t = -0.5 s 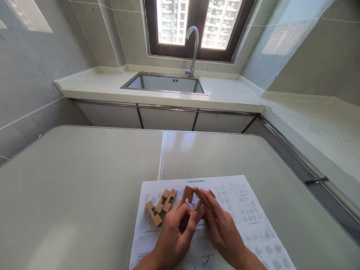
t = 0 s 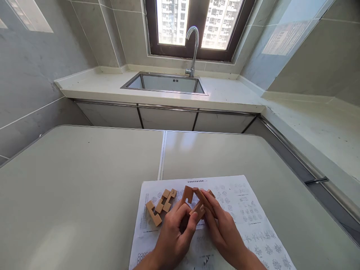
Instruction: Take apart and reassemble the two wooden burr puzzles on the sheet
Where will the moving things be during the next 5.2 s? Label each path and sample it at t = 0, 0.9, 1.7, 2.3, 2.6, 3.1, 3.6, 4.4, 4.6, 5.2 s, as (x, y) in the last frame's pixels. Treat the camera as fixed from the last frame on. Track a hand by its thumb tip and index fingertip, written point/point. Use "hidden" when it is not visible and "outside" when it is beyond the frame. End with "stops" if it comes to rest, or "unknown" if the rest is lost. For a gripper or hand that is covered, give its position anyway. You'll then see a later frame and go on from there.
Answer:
flat reddish-brown wooden burr puzzle: (198, 201) (222, 240) (189, 191) (195, 195) (195, 195) (196, 197) (200, 205) (201, 197) (217, 182) (239, 180)
left hand: (195, 211)/(191, 228) (208, 235)/(195, 251) (188, 203)/(193, 221) (193, 209)/(194, 223) (193, 210)/(194, 223) (196, 214)/(197, 228) (201, 225)/(209, 245) (188, 202)/(189, 227) (191, 204)/(190, 223) (206, 226)/(196, 237)
right hand: (207, 210)/(202, 190) (205, 206)/(199, 211) (222, 191)/(213, 194) (214, 200)/(204, 191) (215, 197)/(205, 190) (213, 199)/(204, 194) (207, 207)/(199, 207) (209, 204)/(208, 219) (221, 192)/(221, 198) (234, 184)/(233, 183)

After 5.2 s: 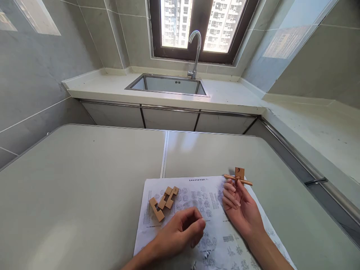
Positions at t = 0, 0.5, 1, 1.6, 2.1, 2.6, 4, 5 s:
light wooden notched-block burr puzzle: (164, 202) (170, 200) (164, 201) (168, 203) (175, 210) (175, 208) (188, 212) (187, 221)
left hand: (207, 219)/(198, 230) (179, 212)/(177, 194) (164, 222)/(162, 179) (172, 224)/(175, 184) (180, 231)/(184, 194) (173, 229)/(171, 196) (187, 236)/(183, 201) (197, 249)/(189, 209)
right hand: (234, 181)/(233, 181) (218, 192)/(216, 197) (215, 196)/(215, 200) (215, 199)/(214, 201) (211, 199)/(210, 202) (207, 203)/(206, 207) (193, 219)/(196, 214) (197, 223)/(195, 215)

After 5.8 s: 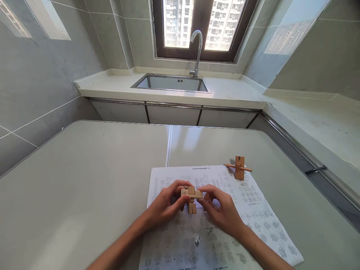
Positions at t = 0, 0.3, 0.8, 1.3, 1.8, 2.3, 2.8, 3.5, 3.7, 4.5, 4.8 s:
light wooden notched-block burr puzzle: (191, 197) (191, 197) (182, 183) (184, 184) (185, 185) (192, 194) (197, 211) (193, 199) (194, 200) (198, 195) (216, 174)
left hand: (190, 195)/(193, 189) (197, 222)/(194, 190) (189, 195)/(182, 174) (191, 199)/(185, 176) (191, 200)/(185, 176) (194, 210)/(192, 182) (195, 231)/(204, 202) (197, 222)/(198, 188) (197, 223)/(198, 188) (195, 215)/(195, 183) (194, 213)/(194, 184)
right hand: (199, 198)/(198, 193) (199, 198)/(197, 194) (195, 207)/(188, 195) (193, 207)/(191, 195) (197, 198)/(199, 194) (205, 210)/(198, 186) (205, 224)/(199, 199) (201, 203)/(198, 201) (201, 202)/(200, 207) (206, 193)/(214, 218) (220, 177)/(224, 189)

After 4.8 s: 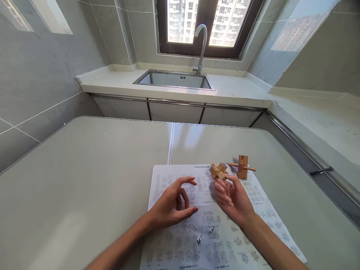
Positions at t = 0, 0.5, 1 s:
light wooden notched-block burr puzzle: (219, 173) (228, 170) (223, 164)
left hand: (196, 211)/(196, 182) (195, 207)/(197, 185) (197, 203)/(199, 198)
right hand: (223, 175)/(227, 188) (227, 170)/(227, 178) (208, 184)/(211, 192)

